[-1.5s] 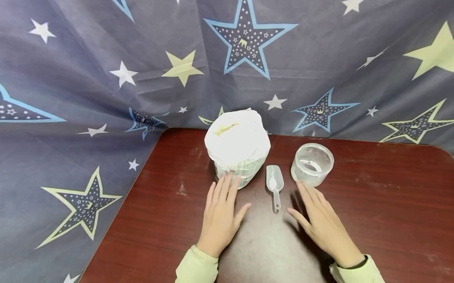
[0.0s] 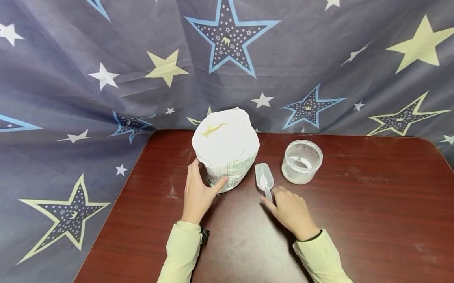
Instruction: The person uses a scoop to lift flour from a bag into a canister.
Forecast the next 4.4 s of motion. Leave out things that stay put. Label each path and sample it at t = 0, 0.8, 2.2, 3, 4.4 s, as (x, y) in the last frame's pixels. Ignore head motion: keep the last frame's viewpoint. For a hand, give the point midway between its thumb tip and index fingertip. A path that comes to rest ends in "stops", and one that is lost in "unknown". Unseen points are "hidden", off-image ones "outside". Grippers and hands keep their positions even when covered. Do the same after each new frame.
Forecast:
translucent plastic scoop: (265, 182) (266, 179) (284, 171) (288, 141) (258, 130)
right hand: (262, 202) (268, 194) (295, 166) (305, 136) (272, 122)

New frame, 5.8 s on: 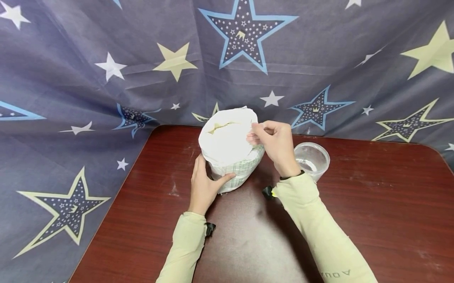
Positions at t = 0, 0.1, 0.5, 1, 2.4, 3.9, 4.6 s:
translucent plastic scoop: (245, 136) (243, 137) (235, 138) (241, 137) (255, 132) (305, 139) (324, 141)
right hand: (245, 128) (243, 128) (236, 131) (242, 129) (269, 124) (324, 140) (343, 142)

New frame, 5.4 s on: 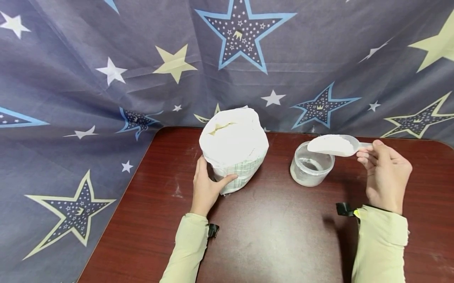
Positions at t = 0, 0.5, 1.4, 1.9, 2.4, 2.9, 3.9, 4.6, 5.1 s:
translucent plastic scoop: (340, 146) (342, 149) (341, 150) (339, 151) (337, 152) (340, 151) (338, 144) (309, 129) (284, 119)
right hand: (361, 142) (363, 141) (356, 142) (353, 142) (350, 141) (353, 142) (357, 138) (326, 121) (301, 108)

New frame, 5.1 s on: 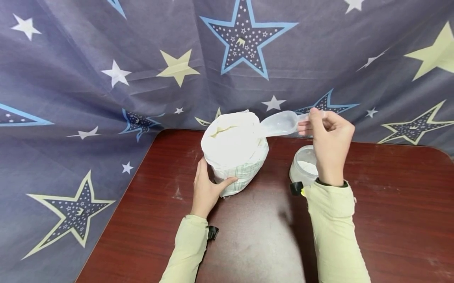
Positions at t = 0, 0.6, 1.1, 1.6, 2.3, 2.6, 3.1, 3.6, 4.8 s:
translucent plastic scoop: (284, 123) (265, 129) (260, 133) (251, 135) (243, 137) (245, 137) (248, 137) stops
right hand: (302, 113) (277, 118) (270, 122) (257, 126) (243, 128) (247, 128) (252, 127) (260, 127) (265, 126)

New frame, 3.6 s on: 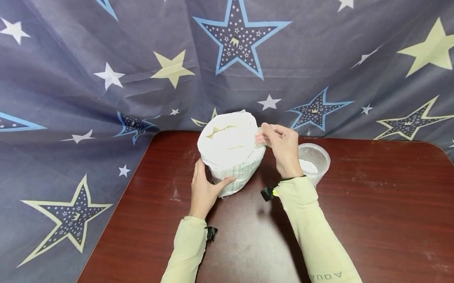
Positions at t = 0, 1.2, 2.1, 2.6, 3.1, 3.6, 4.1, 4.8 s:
translucent plastic scoop: (245, 136) (246, 135) (257, 131) (283, 129) (306, 131) (326, 136) (335, 139) (343, 142)
right hand: (256, 127) (260, 126) (274, 125) (299, 126) (325, 130) (347, 136) (355, 140) (364, 142)

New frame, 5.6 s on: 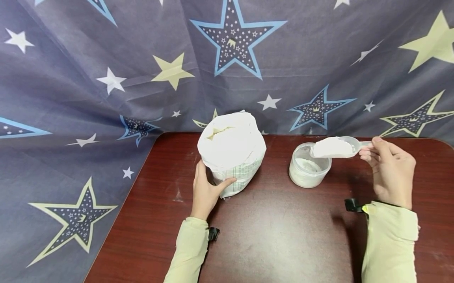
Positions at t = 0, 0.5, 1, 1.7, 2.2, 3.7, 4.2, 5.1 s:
translucent plastic scoop: (342, 147) (340, 148) (338, 150) (338, 150) (336, 150) (339, 147) (335, 143) (295, 127)
right hand: (363, 140) (359, 138) (354, 138) (352, 139) (349, 139) (353, 138) (352, 135) (311, 118)

